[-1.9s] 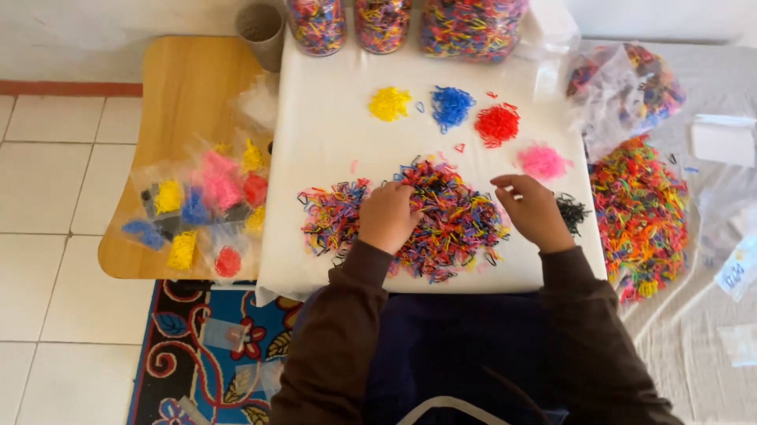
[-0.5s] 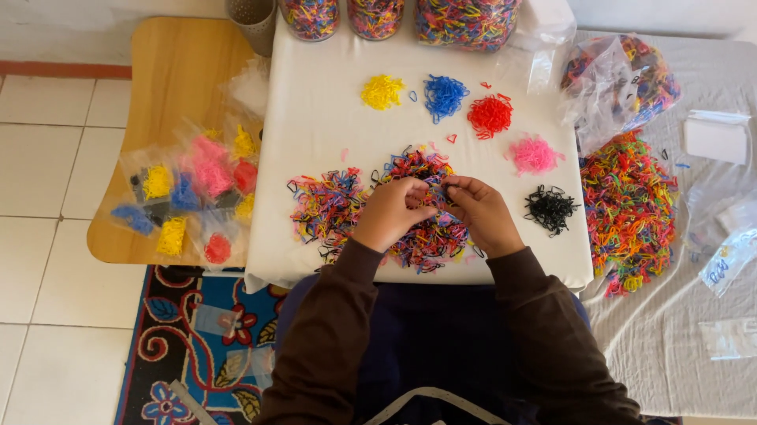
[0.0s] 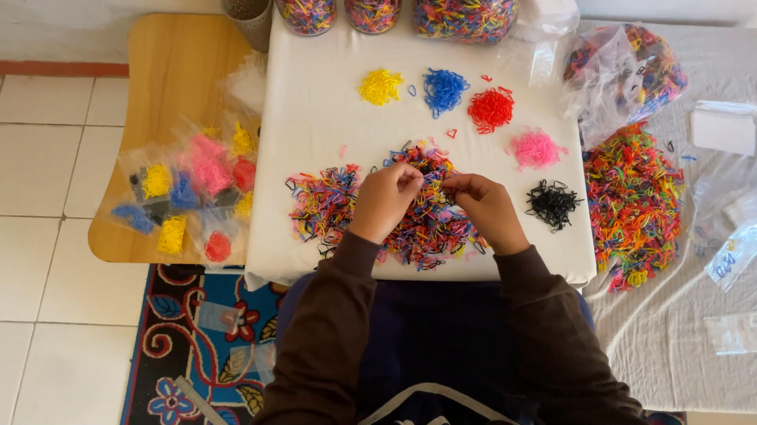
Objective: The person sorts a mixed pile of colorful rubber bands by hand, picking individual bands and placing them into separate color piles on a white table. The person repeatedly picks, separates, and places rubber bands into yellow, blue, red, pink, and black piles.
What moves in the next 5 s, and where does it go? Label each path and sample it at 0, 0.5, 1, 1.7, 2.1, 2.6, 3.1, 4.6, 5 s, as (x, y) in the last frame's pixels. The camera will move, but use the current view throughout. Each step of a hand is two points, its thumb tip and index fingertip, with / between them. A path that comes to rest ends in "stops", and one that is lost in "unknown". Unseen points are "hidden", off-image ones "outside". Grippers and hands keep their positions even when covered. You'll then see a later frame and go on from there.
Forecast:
left hand: (421, 182)/(421, 177) (415, 178)/(416, 176) (423, 173)/(423, 169) (439, 177)/(439, 172) (438, 171)/(441, 165) (442, 175)/(443, 168) (442, 176)/(443, 169) (425, 225)/(408, 183) (430, 220)/(426, 208)
right hand: (455, 196)/(444, 182) (423, 198)/(421, 190) (461, 178)/(448, 170) (450, 186)/(450, 177) (458, 182)/(452, 171) (456, 187)/(456, 170) (455, 186)/(453, 174) (454, 203)/(446, 197) (463, 182)/(457, 174)

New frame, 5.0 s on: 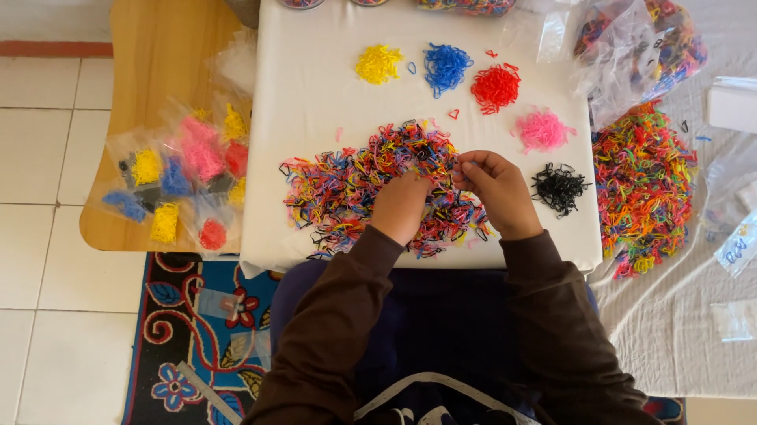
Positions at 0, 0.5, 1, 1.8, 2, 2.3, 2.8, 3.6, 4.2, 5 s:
left hand: (431, 206)/(427, 193) (437, 171)/(432, 164) (432, 157)/(431, 155) (433, 158)/(435, 159) (428, 153)/(434, 153) (428, 155)/(438, 153) (418, 152)/(431, 148) (417, 151)/(430, 147) (425, 155)/(438, 151) (436, 160)/(435, 153)
right hand: (466, 166)/(460, 158) (463, 167)/(456, 162) (459, 167)/(451, 167) (452, 170)/(455, 169) (461, 164)/(462, 166) (460, 166)/(464, 167) (474, 161)/(476, 164) (460, 146)/(449, 145) (463, 148)/(451, 151) (451, 164)/(445, 156)

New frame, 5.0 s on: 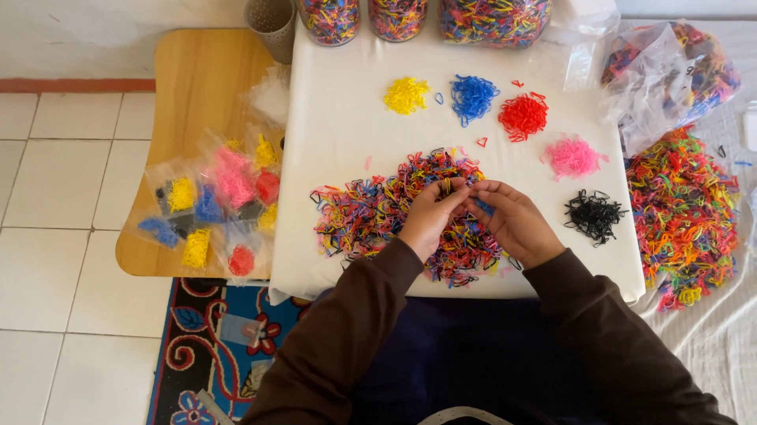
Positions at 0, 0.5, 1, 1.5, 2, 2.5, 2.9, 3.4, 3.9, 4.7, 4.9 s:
small bunch of blue rubber bands: (484, 207) (504, 197) (499, 106) hidden hidden hidden hidden hidden hidden hidden hidden
small bunch of mostly black rubber bands: (446, 191) (438, 187) (442, 186) (435, 186) (453, 195) (464, 210) (462, 200) (456, 201) (454, 201) (452, 203) (445, 198)
left hand: (467, 189)/(465, 182) (455, 185)/(454, 179) (430, 176)/(440, 170) (421, 171)/(431, 173) (440, 175)/(466, 175) (465, 187)/(473, 183) (459, 182)/(467, 173) (453, 179)/(460, 173) (474, 193)/(471, 184) (454, 175)/(459, 169) (434, 167)/(457, 164)
right hand: (483, 193)/(476, 185) (522, 174)/(502, 175) (530, 75)/(504, 82) (515, 41)/(482, 47) (480, 198)/(482, 182) (471, 198)/(472, 190) (493, 185)/(488, 182) (492, 196)/(481, 180) (476, 199)/(478, 185) (478, 202)/(473, 190) (478, 196)/(469, 196)

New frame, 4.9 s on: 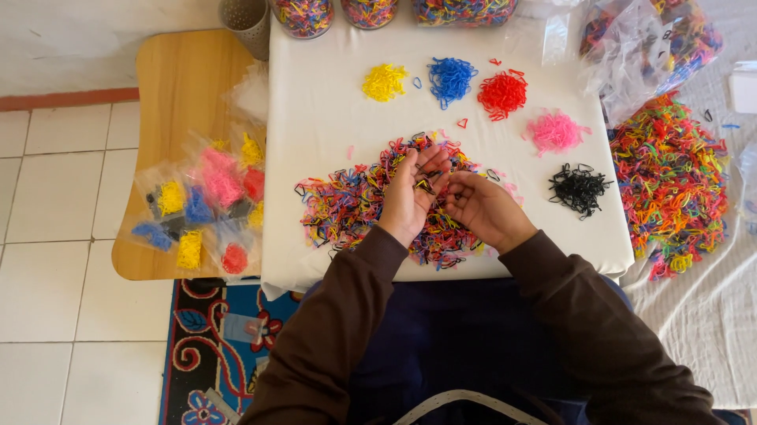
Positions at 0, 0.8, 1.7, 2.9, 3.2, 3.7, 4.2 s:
small bunch of mostly black rubber bands: (426, 181) (433, 173) (434, 176) (436, 187) (436, 193) (441, 196) (436, 191)
left hand: (412, 150)/(436, 146) (411, 150)/(440, 135) (412, 151)/(439, 141) (432, 157)/(449, 148) (447, 176)/(450, 149) (452, 177)/(455, 148) (425, 158)/(444, 146)
right hand: (459, 177)/(450, 177) (438, 189)/(446, 188) (454, 175)/(454, 176) (462, 169)/(463, 173) (460, 168)/(454, 180) (458, 179)/(457, 193) (448, 192)/(452, 183)

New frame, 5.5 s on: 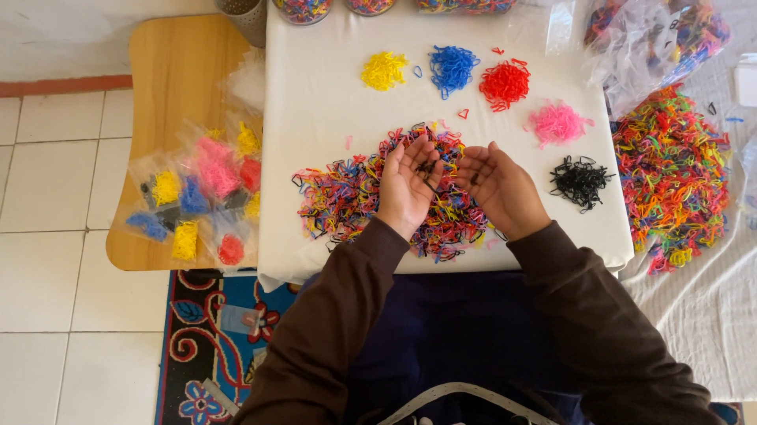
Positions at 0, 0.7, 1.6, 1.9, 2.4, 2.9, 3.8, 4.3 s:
small bunch of mostly black rubber bands: (425, 171) (454, 186) (593, 147) hidden hidden hidden hidden hidden
left hand: (401, 145)/(424, 138) (446, 157)/(478, 147) (466, 175)/(475, 135) (468, 174)/(475, 137) (419, 142)/(421, 132) (435, 202)/(424, 147) (439, 234)/(420, 169) (412, 196)/(396, 169)
right hand: (491, 144)/(466, 152) (479, 161)/(452, 164) (607, 125)/(589, 132) (608, 128)/(579, 155) (564, 163)/(561, 167) (519, 162)/(521, 151) (452, 202)/(444, 189) (448, 146)/(458, 115)

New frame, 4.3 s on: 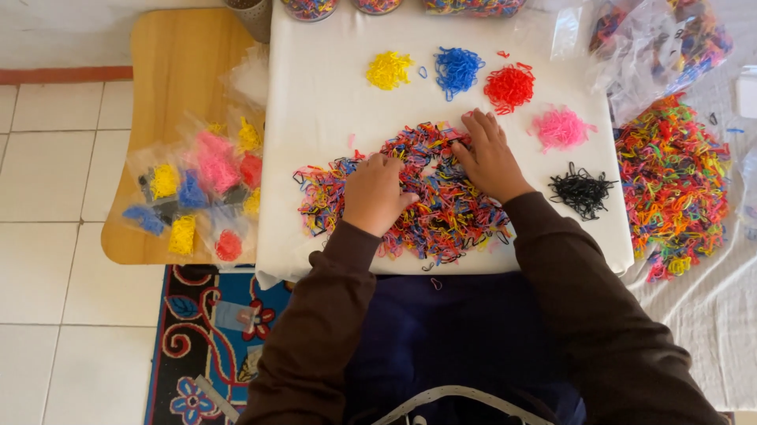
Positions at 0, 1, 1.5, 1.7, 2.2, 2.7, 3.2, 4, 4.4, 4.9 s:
left hand: (416, 197)/(400, 169) (407, 191)/(409, 183) (419, 177)/(415, 163) (418, 182)/(414, 160) (417, 181)/(414, 164) (422, 200)/(420, 169) (416, 187)/(415, 178) (421, 189)/(420, 177) (434, 213)/(433, 190) (429, 183)/(430, 176)
right hand: (453, 148)/(464, 117) (436, 214)/(434, 210) (451, 188)/(448, 175) (441, 244)/(442, 241) (428, 288)/(426, 286) (452, 201)/(446, 179) (434, 199)/(433, 194) (457, 185)/(454, 177) (451, 196)/(447, 191) (455, 180)/(454, 175)

